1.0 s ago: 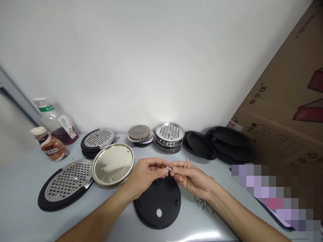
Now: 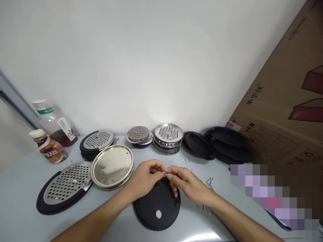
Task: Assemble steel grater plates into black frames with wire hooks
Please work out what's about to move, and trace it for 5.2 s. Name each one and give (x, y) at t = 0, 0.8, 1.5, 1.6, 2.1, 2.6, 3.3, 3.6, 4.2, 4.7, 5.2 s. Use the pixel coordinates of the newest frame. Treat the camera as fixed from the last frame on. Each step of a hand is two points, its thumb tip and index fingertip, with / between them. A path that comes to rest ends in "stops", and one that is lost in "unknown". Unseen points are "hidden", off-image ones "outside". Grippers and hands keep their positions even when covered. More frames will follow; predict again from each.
left hand: (165, 172)/(167, 172) (161, 170)/(163, 168) (161, 174)/(167, 172) (162, 174)/(167, 174) (164, 174)/(167, 174) (162, 173)/(164, 177) (158, 176)/(163, 175) (160, 173)/(164, 173) (162, 173)/(165, 176) (157, 167)/(161, 167) (159, 171)/(164, 171)
right hand: (167, 174)/(167, 182) (166, 175)/(166, 184) (165, 178)/(167, 190) (164, 178)/(167, 191) (165, 179)/(165, 190) (165, 182)/(161, 184) (163, 180)/(160, 178) (164, 179)/(160, 179) (165, 180)/(159, 183) (167, 177)/(160, 175) (164, 178)/(164, 171)

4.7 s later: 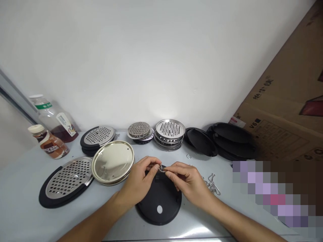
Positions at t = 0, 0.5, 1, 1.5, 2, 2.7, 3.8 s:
wire hook: (162, 169) (165, 169) (159, 164) (156, 165) (158, 164) stops
left hand: (158, 164)/(161, 163) (160, 168)/(165, 167) (154, 165)/(160, 163) (151, 166)/(157, 166) (153, 173)/(159, 163) (149, 173)/(159, 164) (150, 173)/(161, 163)
right hand: (167, 173)/(161, 171) (165, 175)/(165, 167) (165, 164)/(161, 164) (162, 165)/(156, 165) (164, 166)/(155, 166) (164, 169)/(154, 167) (167, 169)/(159, 170)

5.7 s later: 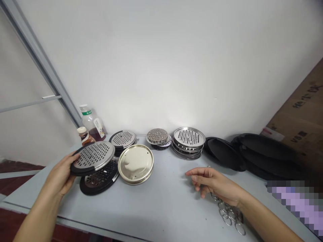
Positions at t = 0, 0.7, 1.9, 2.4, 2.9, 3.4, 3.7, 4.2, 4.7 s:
black frame with steel grater plate: (96, 157) (99, 167) stops
gold metal plate: (136, 163) (136, 163) (143, 155) (184, 196) (183, 187) (181, 197) (182, 199) (181, 195) (185, 195)
right hand: (191, 178)/(187, 176) (190, 179)/(185, 177) (191, 179)/(185, 178) (197, 170)/(192, 170) (200, 214)/(185, 168) (195, 236)/(187, 189) (196, 238)/(190, 192) (195, 229)/(191, 188) (196, 225)/(192, 187)

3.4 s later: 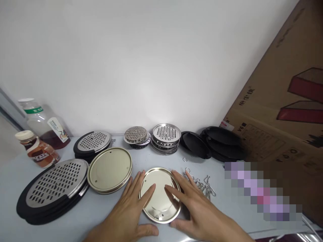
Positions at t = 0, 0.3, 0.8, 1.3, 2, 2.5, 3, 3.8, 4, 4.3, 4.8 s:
small spiked grater disc: (135, 133) (135, 133) (135, 133) (135, 133) (140, 134) (163, 191) (163, 191) (160, 189) stops
left hand: (153, 229)/(156, 186) (152, 224)/(154, 188) (151, 216)/(154, 186) (155, 218)/(154, 182) (144, 139)/(137, 128) (163, 212)/(161, 168) (161, 213)/(159, 170) (149, 214)/(151, 189) stops
right hand: (174, 231)/(166, 185) (175, 232)/(168, 188) (173, 224)/(169, 184) (174, 218)/(171, 182) (175, 219)/(171, 180) (174, 217)/(180, 170) (175, 215)/(176, 172) (176, 216)/(171, 187) (176, 215)/(173, 186) (175, 215)/(173, 190) (175, 216)/(174, 193)

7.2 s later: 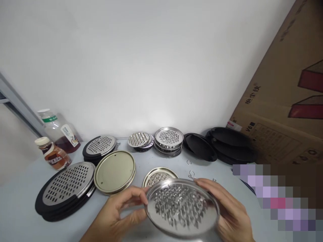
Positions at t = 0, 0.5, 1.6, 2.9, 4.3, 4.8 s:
perforated steel grater plate: (182, 208) (166, 190) (163, 194) (164, 191) (160, 198) (160, 198)
black round frame: (200, 147) (200, 147) (200, 147) (200, 147) (200, 146) (198, 155)
left hand: (147, 205)/(146, 205) (148, 185)/(146, 199) (149, 191)/(144, 174) (157, 215)/(156, 184) (152, 228)/(154, 190) (151, 225)/(154, 188)
right hand: (204, 197)/(199, 182) (183, 183)/(183, 171) (176, 218)/(173, 181) (175, 218)/(172, 183) (206, 151)/(211, 158) (213, 160)/(215, 152)

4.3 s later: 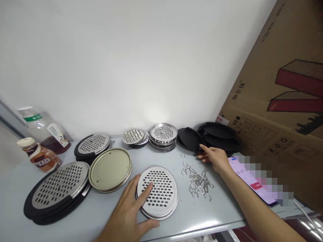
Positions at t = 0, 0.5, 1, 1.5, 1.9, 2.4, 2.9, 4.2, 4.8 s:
perforated steel grater plate: (157, 192) (157, 192) (157, 192) (158, 190) (160, 187) (162, 185) (162, 188) hidden hidden
black round frame: (192, 140) (191, 149) (183, 163) (174, 175) (171, 178) (168, 180) (166, 183) (158, 187) (159, 189)
left hand: (150, 219)/(151, 184) (149, 217)/(150, 183) (150, 219)/(148, 182) (150, 221)/(149, 182) (155, 217)/(153, 179) (159, 213)/(156, 176) (155, 208)/(145, 171) (149, 201)/(147, 179) (149, 201)/(153, 179)
right hand: (198, 145)/(202, 150) (204, 152)/(205, 145) (195, 164)/(194, 148) (186, 183)/(181, 166) (184, 191)/(176, 167) (183, 199)/(173, 168) (173, 214)/(167, 180) (173, 180)/(164, 169) (180, 173)/(173, 164)

